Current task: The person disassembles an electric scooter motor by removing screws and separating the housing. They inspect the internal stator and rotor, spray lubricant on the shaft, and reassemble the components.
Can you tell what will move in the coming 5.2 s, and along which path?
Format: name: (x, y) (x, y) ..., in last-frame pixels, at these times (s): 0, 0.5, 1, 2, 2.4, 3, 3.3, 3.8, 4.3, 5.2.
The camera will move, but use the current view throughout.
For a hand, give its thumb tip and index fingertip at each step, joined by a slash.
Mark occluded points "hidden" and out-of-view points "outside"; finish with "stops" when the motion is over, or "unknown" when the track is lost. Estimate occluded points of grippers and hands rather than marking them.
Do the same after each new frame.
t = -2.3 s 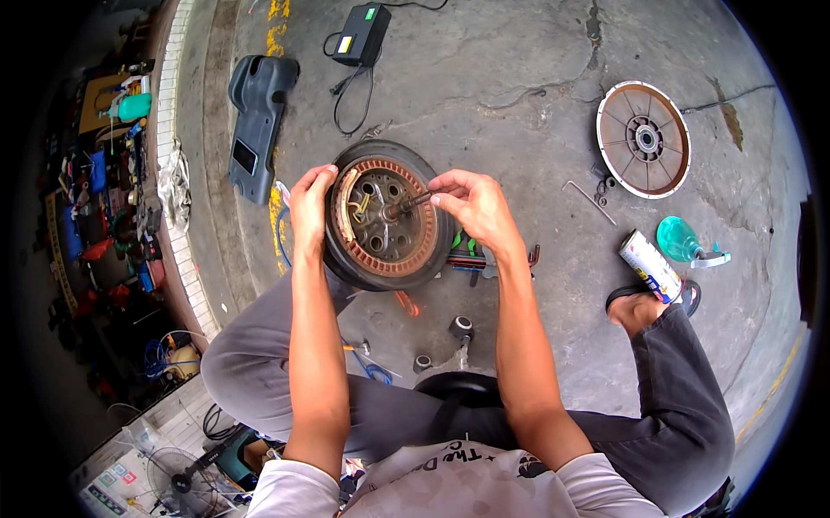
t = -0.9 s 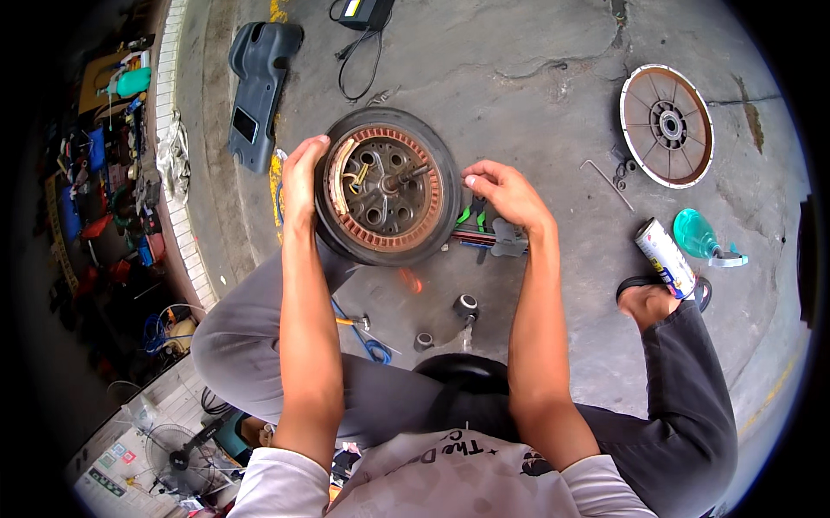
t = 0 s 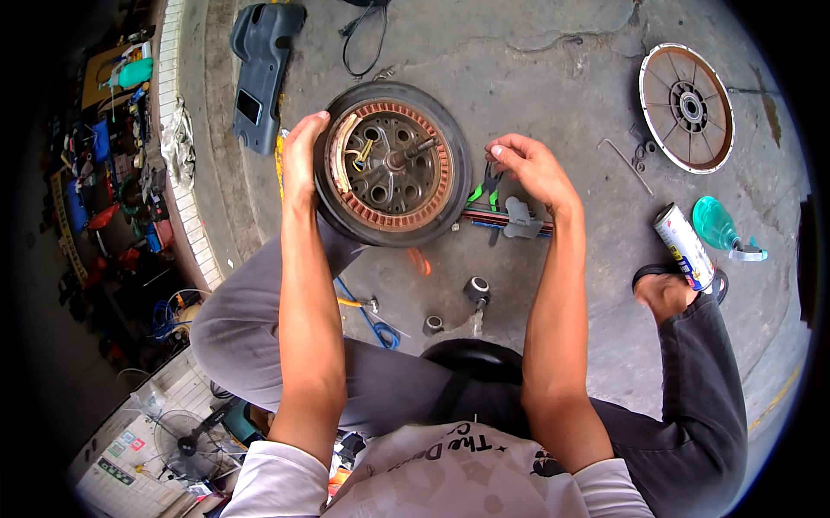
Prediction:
right hand: (495, 149)/(492, 151) (500, 147)/(497, 151) (482, 156)/(472, 153) (453, 182)/(450, 178) (449, 190)/(449, 182) (455, 186)/(454, 181) (460, 179)/(459, 171) (451, 184)/(450, 177) (454, 182)/(453, 175) (469, 170)/(465, 172)

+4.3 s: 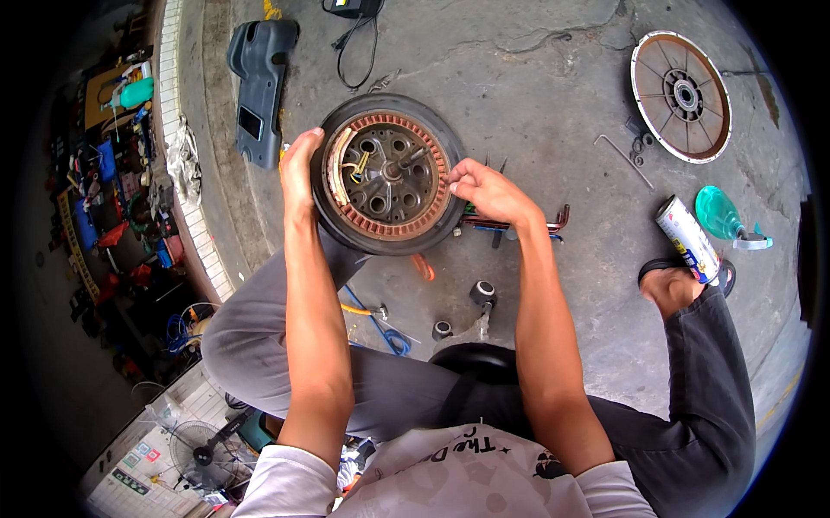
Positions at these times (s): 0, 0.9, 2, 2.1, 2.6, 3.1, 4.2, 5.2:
hub motor stator with axle, black cover and wires: (390, 172) (390, 173) (414, 135) (411, 129) (484, 106) (514, 142) (516, 133) (504, 100)
black wheel rim (rotor ring): (390, 175) (389, 176) (411, 155) (407, 152) (489, 99) (516, 144) (518, 130) (507, 99)
left hand: (313, 134)/(325, 132) (312, 135)/(323, 134) (314, 92)/(339, 83) (314, 98)/(341, 85) (376, 40)/(409, 74) (420, 79)/(451, 94) (395, 85)/(420, 60) (320, 64)/(385, 25)
right hand: (453, 189)/(452, 181) (466, 176)/(463, 178) (435, 166)/(465, 163) (434, 151)/(467, 153) (602, 69)/(582, 71) (626, 129)/(603, 139) (656, 157)/(647, 126) (724, 190)/(659, 104)

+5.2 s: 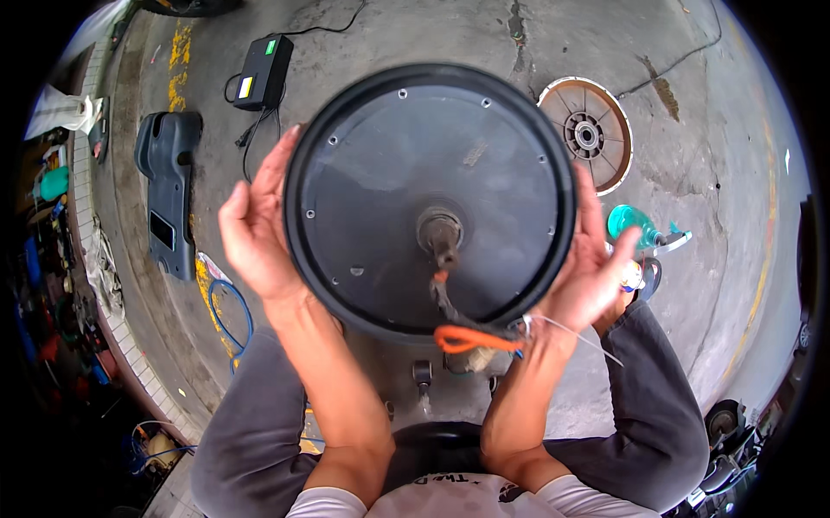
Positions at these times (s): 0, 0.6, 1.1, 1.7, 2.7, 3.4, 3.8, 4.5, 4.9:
hub motor stator with axle, black cover and wires: (432, 207) (421, 239) (437, 235) (435, 236) (420, 236) (336, 253) (284, 345) (305, 289) (418, 285)
black wheel rim (rotor ring): (431, 202) (423, 219) (422, 215) (422, 215) (429, 215) stops
left hand: (236, 183)/(299, 130) (302, 198)/(353, 176) (302, 201)/(352, 176) (324, 195)/(348, 178) (348, 229)/(346, 229) (253, 258)/(268, 255) (255, 302)/(278, 294) (311, 267)/(331, 255) (390, 237)/(413, 226)
right hand: (643, 228)/(572, 165) (552, 200)/(502, 175) (552, 205)/(503, 180) (536, 202)/(514, 186) (493, 206)/(492, 197) (383, 253)/(418, 212) (221, 433)/(208, 396) (321, 443)/(315, 366) (543, 194)/(496, 183)

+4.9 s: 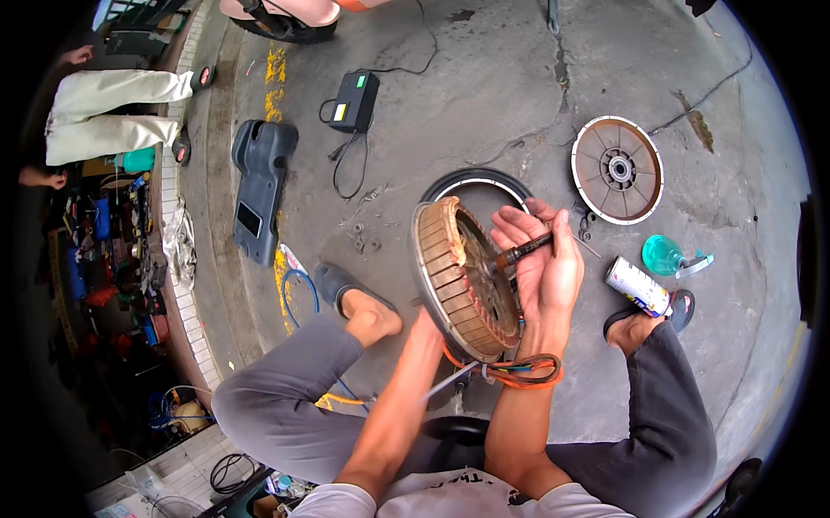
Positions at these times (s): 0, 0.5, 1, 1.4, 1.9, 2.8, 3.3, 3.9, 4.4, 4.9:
hub motor stator with axle, black cover and wires: (467, 278) (443, 273) (425, 288) (443, 279) (424, 273) (370, 312) (377, 324) (390, 346) (402, 353) (400, 339)
left hand: (451, 241)/(470, 235) (403, 251)/(420, 240) (354, 261)/(367, 239) (390, 254)/(408, 247) (390, 268)/(405, 256) (375, 276)/(400, 265) (393, 264)/(419, 255) (396, 276)/(424, 266) (402, 282)/(430, 271) (405, 286)/(434, 275)
right hand: (566, 209)/(531, 200) (546, 211)/(516, 212) (533, 214)/(506, 241) (559, 225)/(533, 244) (556, 226)/(525, 241) (519, 290)/(492, 270) (571, 304)/(533, 271) (494, 273)/(491, 246) (469, 273)/(446, 247) (472, 242)/(441, 240)

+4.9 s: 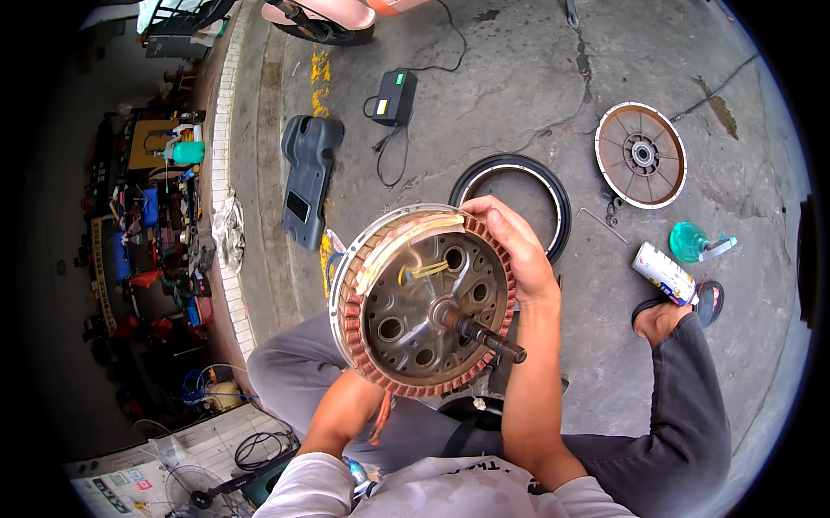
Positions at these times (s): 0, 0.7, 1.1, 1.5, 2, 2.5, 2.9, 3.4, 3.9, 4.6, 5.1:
hub motor stator with axle, black cover and wires: (424, 302) (464, 269) (553, 234) (669, 253) (678, 273) (514, 127) (499, 110) (520, 110) (517, 106) stops
left hand: (432, 255)/(459, 248) (461, 252)/(483, 250) (410, 228)/(423, 220) (536, 351)/(551, 297) (574, 386)/(596, 290) (428, 125)/(453, 122) (451, 110)/(451, 108) (495, 110)/(477, 92) (473, 113)/(476, 105) (479, 95)/(481, 91) (476, 99)/(479, 95)
right hand: (487, 211)/(462, 213) (521, 213)/(497, 197) (559, 211)/(538, 196) (656, 242)/(652, 215) (694, 262)/(668, 234) (576, 122)/(583, 121) (540, 91)/(546, 94) (580, 101)/(584, 103) (558, 123)/(565, 120) (563, 94)/(570, 93) (559, 99)/(569, 98)

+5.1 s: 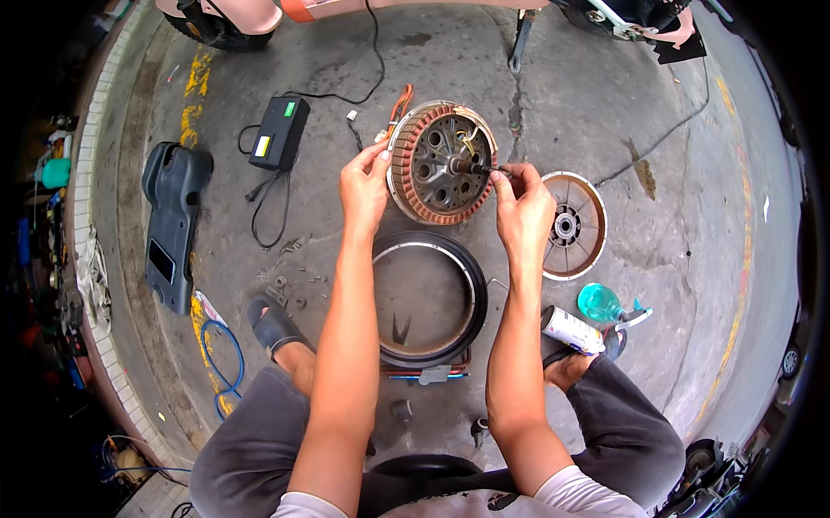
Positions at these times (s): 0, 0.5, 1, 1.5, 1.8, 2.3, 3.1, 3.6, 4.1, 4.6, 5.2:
hub motor stator with axle, black cover and wires: (441, 163) (442, 164) (439, 169) (439, 168) (427, 166) (436, 168) (424, 181) (420, 180) (425, 181) (417, 182) (415, 181)
left hand: (388, 151)/(391, 143) (388, 155)/(391, 147) (379, 170)/(382, 160) (370, 177)/(373, 167) (359, 192)/(363, 184) (371, 191)/(373, 180) (355, 198)/(359, 189) (356, 189)/(353, 183) (360, 189)/(354, 181) (355, 191)/(351, 184) (353, 191)/(351, 185)
right hand: (500, 172)/(508, 170) (500, 173)/(509, 183) (486, 198)/(496, 206) (479, 195)/(488, 206) (450, 191)/(463, 203) (475, 194)/(483, 206) (423, 225)/(436, 232) (427, 220)/(437, 233) (448, 222)/(449, 227) (460, 226)/(461, 231) (464, 228)/(463, 230)

